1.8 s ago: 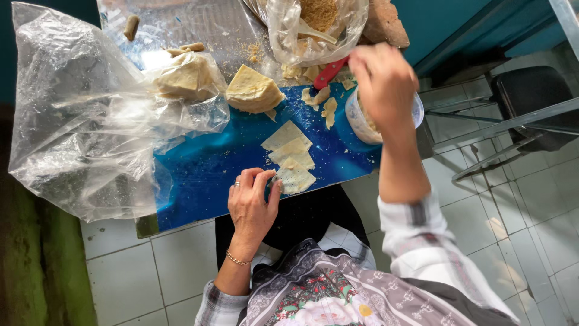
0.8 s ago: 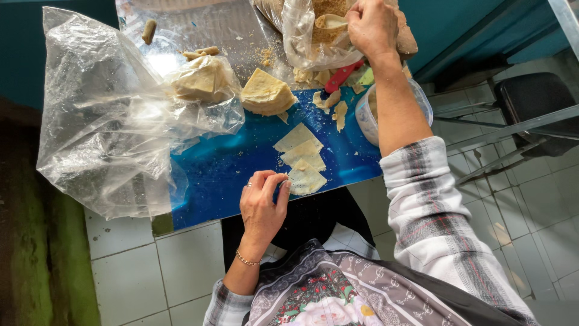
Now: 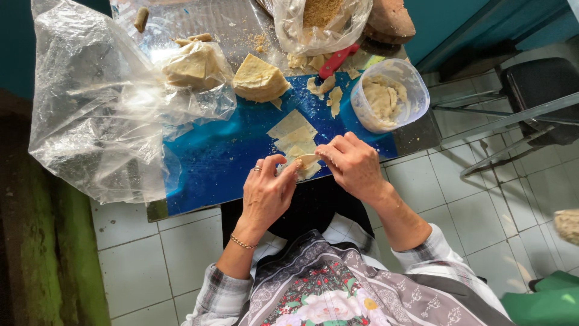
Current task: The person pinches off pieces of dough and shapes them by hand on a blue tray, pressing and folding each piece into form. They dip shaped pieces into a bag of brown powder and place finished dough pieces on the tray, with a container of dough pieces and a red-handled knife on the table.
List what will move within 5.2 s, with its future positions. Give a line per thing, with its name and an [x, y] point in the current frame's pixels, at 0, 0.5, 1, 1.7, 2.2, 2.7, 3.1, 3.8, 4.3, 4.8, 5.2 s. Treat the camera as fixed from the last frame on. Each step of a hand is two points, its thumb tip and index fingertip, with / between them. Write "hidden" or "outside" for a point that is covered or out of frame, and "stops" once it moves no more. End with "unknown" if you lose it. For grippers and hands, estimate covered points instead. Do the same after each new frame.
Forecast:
small pale plastic spoon: [308, 158] [322, 140] [322, 96] [322, 23] stops
thin dough wrapper: [307, 169] [307, 169] [307, 169] [300, 171] [298, 163] [297, 158] [301, 170] [302, 164] stops
left hand: [293, 177]/[298, 162] [277, 178]/[279, 163] [284, 173]/[281, 171] [296, 182]/[293, 169] [292, 170]/[292, 168] [283, 155]/[286, 146] [289, 172]/[291, 164] [298, 178]/[299, 172] stops
right hand: [321, 156]/[319, 150] [340, 132]/[336, 130] [334, 23]/[335, 5] [308, 174]/[312, 166] [302, 170]/[301, 164] [301, 173]/[297, 165] [307, 176]/[307, 172] [306, 171]/[308, 167] [309, 174]/[311, 170] stops

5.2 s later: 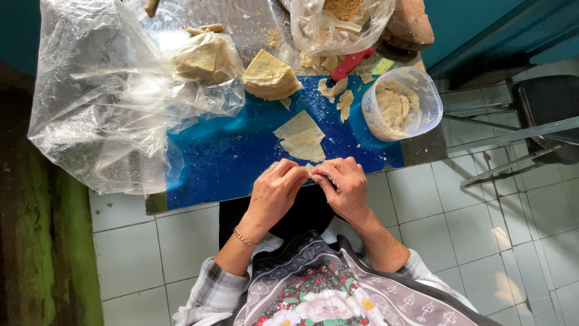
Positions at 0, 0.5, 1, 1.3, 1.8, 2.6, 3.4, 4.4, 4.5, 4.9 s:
thin dough wrapper: [309, 169] [308, 169] [305, 169] [295, 154] [246, 107] stops
left hand: [303, 180]/[303, 175] [303, 172]/[302, 170] [302, 169]/[298, 169] [278, 161]/[277, 159] [269, 159]/[263, 148] [287, 153]/[288, 144] [287, 161]/[289, 149] [290, 162]/[291, 152] stops
right hand: [315, 175]/[316, 171] [318, 178]/[310, 168] [305, 178]/[308, 169] [300, 160]/[300, 150] [247, 108]/[248, 98] [388, 140]/[393, 129] [323, 146]/[306, 127] [348, 20]/[358, 12] [348, 22]/[350, 14] [356, 5]/[351, 14]

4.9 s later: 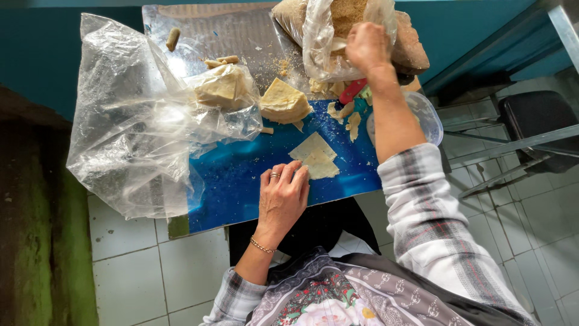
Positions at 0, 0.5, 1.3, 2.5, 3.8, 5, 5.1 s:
small pale plastic spoon: [338, 43] [341, 129] [349, 140] [343, 32] stops
thin dough wrapper: [320, 165] [320, 165] [320, 165] [327, 169] [325, 182] [327, 184] [330, 181]
left hand: [306, 180]/[305, 169] [299, 170]/[302, 162] [303, 184]/[312, 165] [310, 180]/[310, 173] [314, 190]/[312, 190] [323, 194]/[322, 177] [321, 189]/[325, 182]
right hand: [354, 35]/[349, 43] [353, 121]/[350, 121] [354, 131]/[356, 131] [324, 170]/[329, 163] [325, 195]/[321, 188] [330, 186]/[329, 182] [331, 185]/[329, 179]

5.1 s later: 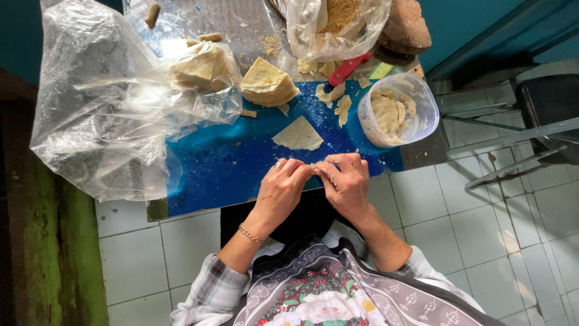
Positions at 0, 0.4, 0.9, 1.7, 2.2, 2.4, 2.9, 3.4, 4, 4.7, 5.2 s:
thin dough wrapper: [248, 113] [248, 113] [248, 113] [248, 113] [250, 113] [250, 113] [234, 70] [218, 29] hidden hidden hidden
thin dough wrapper: [314, 168] [311, 160] [245, 116] [246, 127] [246, 127] [246, 127] [229, 74] [214, 24] hidden hidden hidden
small rolled dough stick: [152, 15] [152, 15] [152, 15] [154, 16] [247, 111] [243, 97] [232, 63] [222, 33] hidden hidden hidden
left hand: [307, 176]/[311, 169] [306, 172]/[310, 160] [287, 146]/[280, 136] [294, 144]/[288, 130] [294, 141]/[290, 136] [295, 140]/[289, 138] [292, 143]/[290, 135] [285, 150]/[285, 136] [275, 148]/[276, 141] [277, 164]/[280, 149] [277, 163]/[278, 152]
right hand: [319, 172]/[316, 166] [312, 175]/[311, 154] [251, 113]/[251, 106] [156, 12]/outside [255, 118]/[255, 108] [253, 123]/[262, 112] [270, 84]/[270, 79] [231, 34]/[232, 17] [383, 136]/[385, 122] [371, 151]/[359, 133] [315, 132]/[300, 117]

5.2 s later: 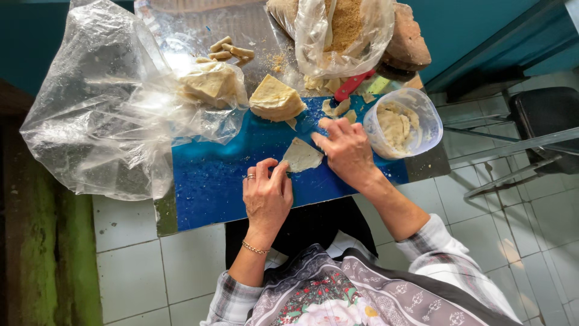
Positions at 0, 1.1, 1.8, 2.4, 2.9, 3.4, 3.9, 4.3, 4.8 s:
small pale plastic spoon: [329, 24] hidden [339, 35] [325, 41] [331, 103] [311, 147] [345, 44] [344, 37] [344, 37]
left hand: [284, 176]/[285, 165] [282, 174]/[283, 165] [281, 173]/[282, 166] [278, 171]/[280, 165] [278, 163]/[283, 154] [288, 169]/[297, 150] [302, 174]/[306, 158] [283, 166]/[276, 160] [290, 158]/[285, 152]
right hand: [322, 145]/[307, 131] [339, 2]/[330, 4] [359, 22]/[353, 28] [337, 22]/[336, 36] [347, 91]/[344, 92] [319, 138]/[318, 135] [366, 39]/[361, 39] [325, 93]/[327, 97] [308, 158]/[314, 152]

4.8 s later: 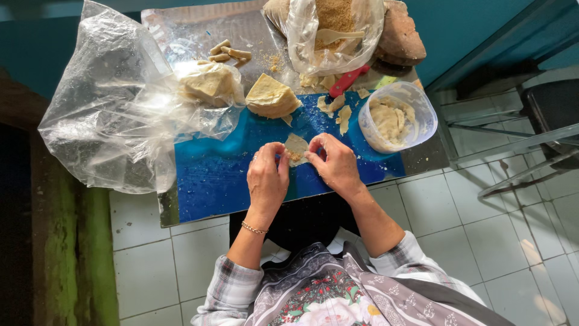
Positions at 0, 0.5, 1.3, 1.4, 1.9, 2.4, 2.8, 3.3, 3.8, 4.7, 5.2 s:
thin dough wrapper: hidden hidden hidden hidden hidden hidden hidden hidden [274, 89] [304, 157] [307, 159]
left hand: [287, 154]/[282, 148] [290, 157]/[289, 156] [290, 161]/[290, 156] [295, 175]/[293, 165] [295, 168]/[296, 168] [296, 161]/[291, 162] [294, 163]/[296, 161] [288, 160]/[288, 146] [290, 157]/[290, 145] [275, 159]/[277, 142] [293, 175]/[294, 167]
right hand: [306, 154]/[312, 148] [299, 161]/[295, 152] [302, 172]/[301, 165] [303, 169]/[303, 165] [303, 173]/[303, 167] [303, 171]/[304, 164] [303, 169]/[301, 158] [283, 91]/[282, 80] [270, 96]/[271, 88] [310, 168]/[305, 162] [385, 153]/[393, 140]

